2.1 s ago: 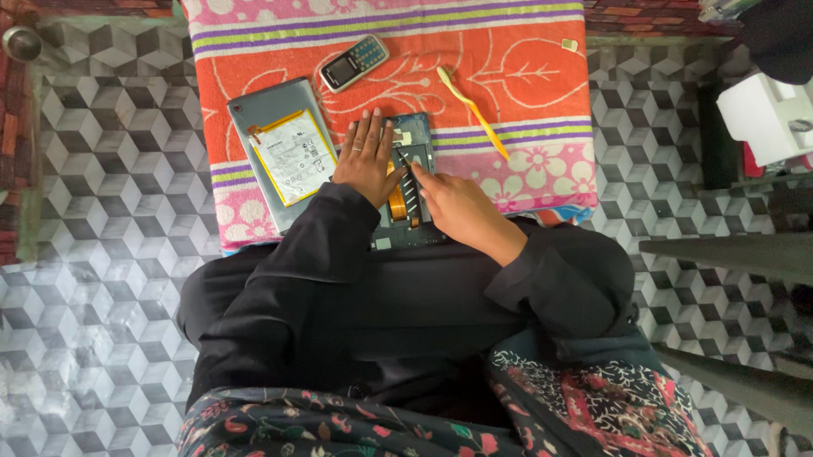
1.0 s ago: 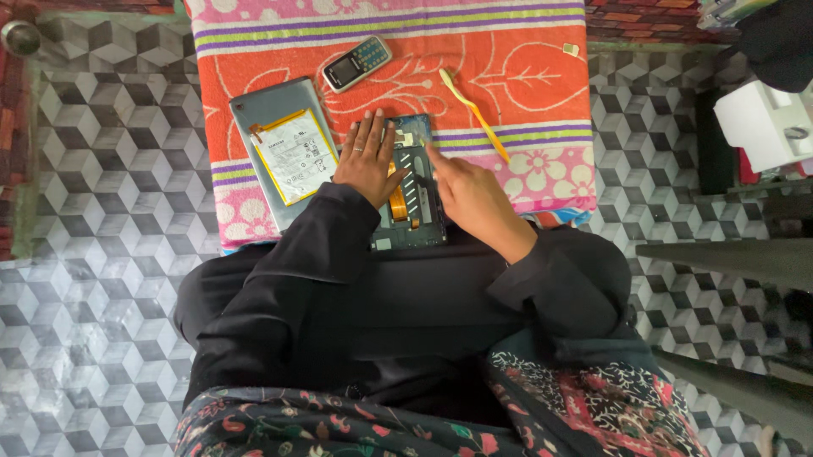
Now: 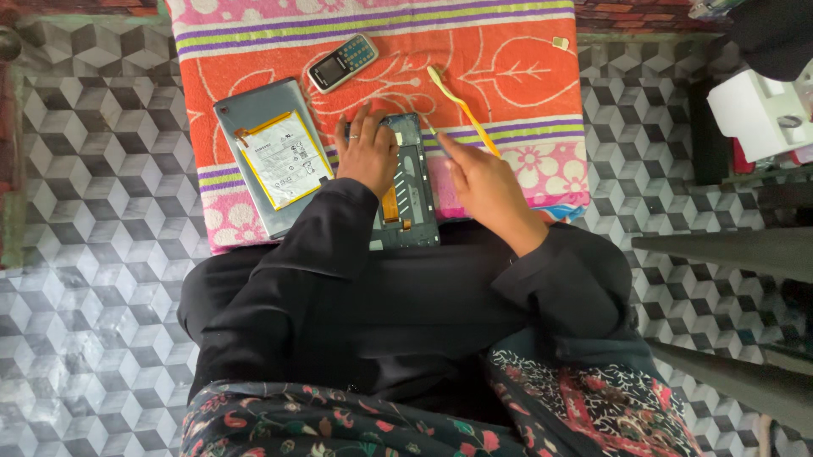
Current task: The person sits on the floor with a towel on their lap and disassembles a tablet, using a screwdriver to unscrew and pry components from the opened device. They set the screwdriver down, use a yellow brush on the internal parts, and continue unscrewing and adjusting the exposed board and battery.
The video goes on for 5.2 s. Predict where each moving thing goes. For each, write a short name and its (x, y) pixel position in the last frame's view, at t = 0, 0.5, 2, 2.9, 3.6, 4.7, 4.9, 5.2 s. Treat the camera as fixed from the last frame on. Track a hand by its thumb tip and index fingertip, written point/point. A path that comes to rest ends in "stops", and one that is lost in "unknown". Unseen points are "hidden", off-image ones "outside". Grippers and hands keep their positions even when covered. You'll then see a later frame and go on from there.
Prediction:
black and green precision screwdriver: (443, 149) (466, 142) (432, 102) (389, 108) (386, 111) (391, 107) (398, 105) (387, 108)
left hand: (395, 145)/(391, 136) (415, 136)/(424, 126) (394, 174)/(366, 121) (399, 179)/(369, 131) stops
right hand: (448, 164)/(440, 135) (468, 159)/(464, 130) (416, 106)/(437, 86) (387, 123)/(396, 89) (383, 124)/(391, 88) (381, 118)/(396, 80) (379, 109)/(403, 75) (380, 119)/(393, 84)

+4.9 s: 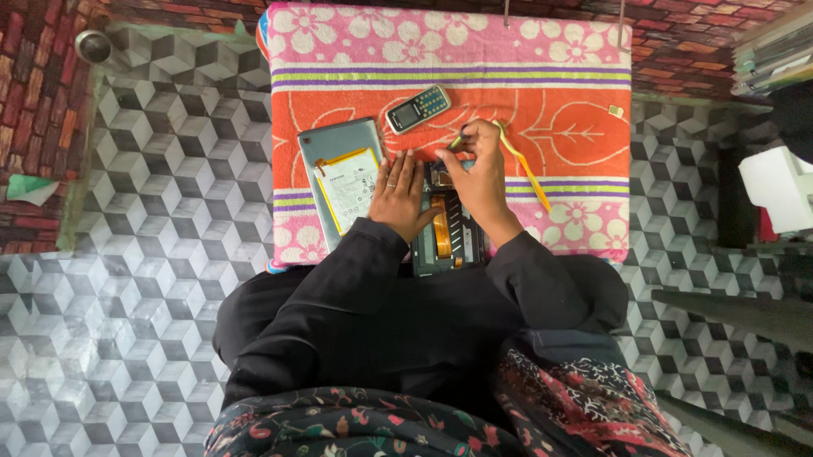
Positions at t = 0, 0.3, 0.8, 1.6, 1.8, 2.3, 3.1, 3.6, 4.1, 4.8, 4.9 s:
black and green precision screwdriver: (453, 146) (444, 148) (446, 146) (439, 147) (449, 144) (437, 145) (448, 144) stops
right hand: (434, 146)/(463, 120) (435, 157)/(454, 128) (432, 155)/(454, 127) (431, 153)/(445, 123) (429, 146)/(456, 118) (430, 148)/(437, 116) (430, 150)/(456, 119) stops

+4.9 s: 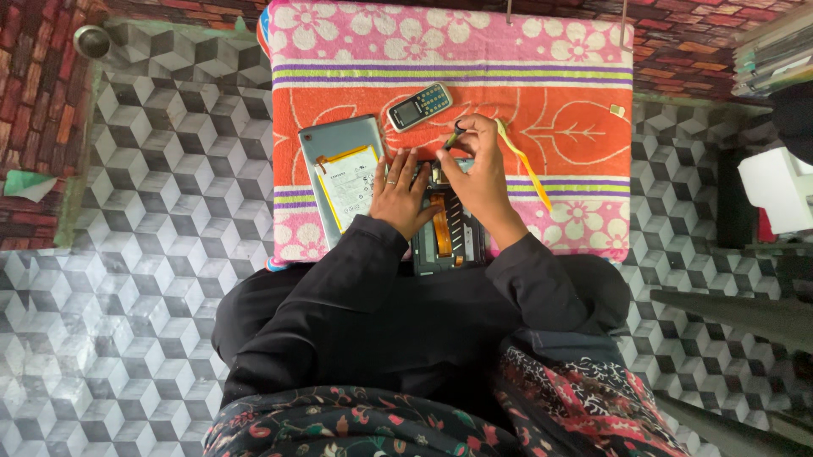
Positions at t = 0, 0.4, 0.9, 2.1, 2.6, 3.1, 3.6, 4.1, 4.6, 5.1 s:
black and green precision screwdriver: (450, 142) (451, 140) (459, 136) (459, 137) (445, 139) (444, 146) (481, 132) (493, 132) (504, 136) (512, 140)
right hand: (441, 146)/(460, 116) (443, 145)/(459, 117) (454, 140)/(472, 114) (451, 144)/(460, 119) (443, 148)/(446, 124) (439, 150)/(437, 130) (470, 134)/(480, 115) (479, 132)/(492, 115) (491, 133)/(502, 117) (500, 138)/(512, 122)

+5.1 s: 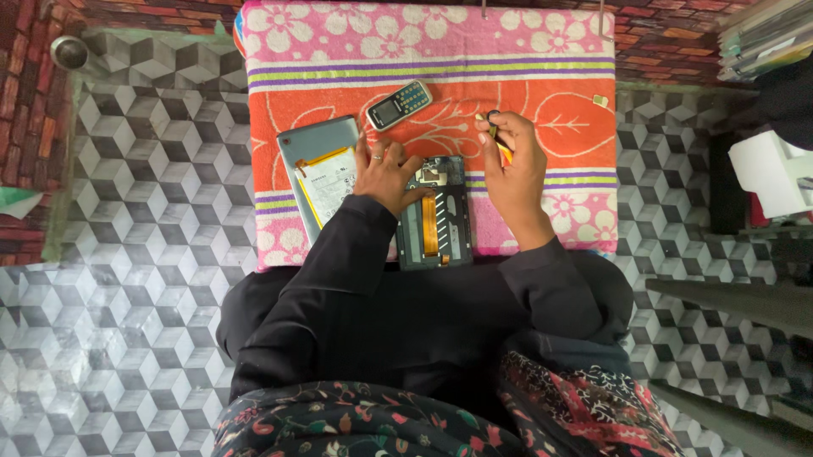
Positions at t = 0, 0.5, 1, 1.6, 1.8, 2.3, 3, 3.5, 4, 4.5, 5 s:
black and green precision screwdriver: (497, 135) (498, 135) (461, 147) (446, 149) (443, 150) (437, 148) (430, 152) (425, 150) (438, 142) stops
right hand: (484, 133)/(495, 117) (486, 136)/(497, 119) (447, 150)/(469, 140) (437, 159)/(455, 139) (435, 160)/(453, 141) (430, 156)/(447, 139) (424, 161)/(439, 142) (420, 160)/(435, 139) (431, 152)/(446, 130) stops

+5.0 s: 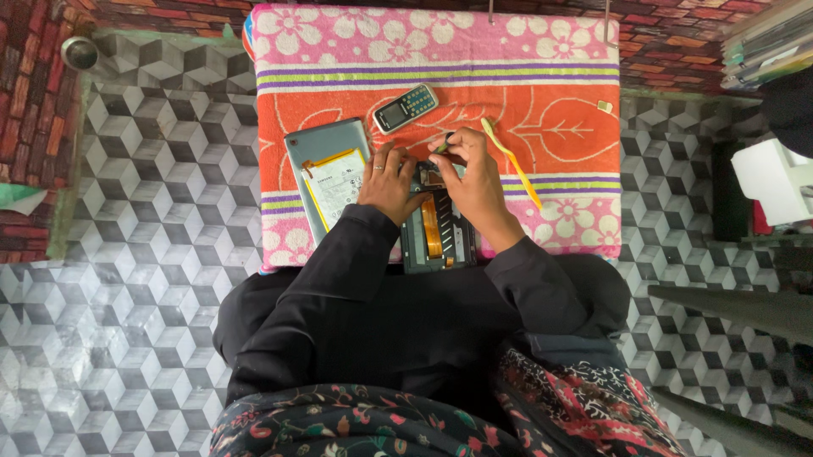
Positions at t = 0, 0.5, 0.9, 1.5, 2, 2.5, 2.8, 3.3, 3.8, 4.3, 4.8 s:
black and green precision screwdriver: (442, 147) (440, 150) (435, 157) (434, 156) (435, 151) (443, 145) (452, 139) (457, 138) (459, 137) (451, 146) (463, 137)
right hand: (435, 157)/(452, 137) (433, 158)/(448, 139) (424, 161)/(447, 143) (422, 160)/(444, 141) (424, 162)/(447, 137) (437, 152)/(455, 131) (449, 147)/(470, 123) (452, 141)/(477, 115) (454, 140)/(483, 113) (449, 146)/(474, 122) (458, 139)/(489, 112)

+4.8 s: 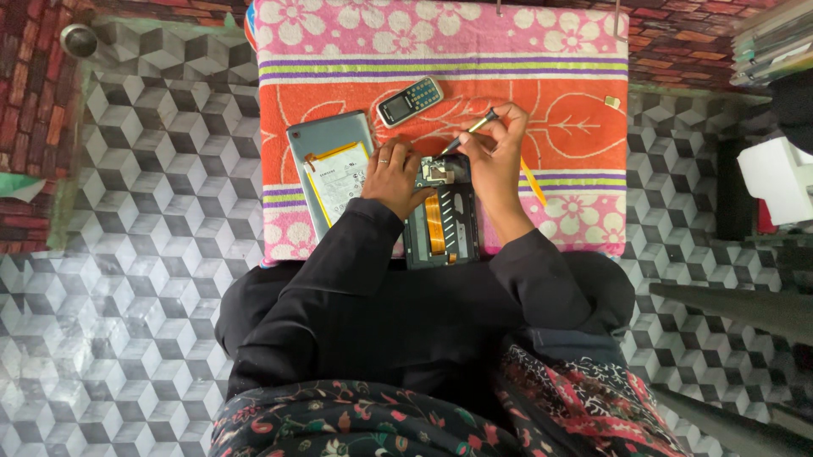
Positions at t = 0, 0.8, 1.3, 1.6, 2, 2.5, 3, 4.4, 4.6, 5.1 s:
black and green precision screwdriver: (467, 132) (460, 134) (463, 132) (466, 135) (483, 132) (492, 134) (494, 135) stops
left hand: (433, 194)/(417, 153) (433, 193)/(418, 151) (433, 193)/(419, 151) (436, 193)/(421, 154) (421, 172)/(421, 156) (419, 169)/(417, 157) (411, 165)/(417, 159) (409, 165)/(419, 161) (411, 166)/(418, 158) (419, 162)/(414, 143)
right hand: (462, 133)/(494, 107) (452, 137)/(481, 110) (457, 136)/(485, 108) (462, 139)/(488, 111) (480, 136)/(512, 110) (488, 139)/(522, 113) (490, 141)/(523, 114) (491, 143)/(521, 116) stops

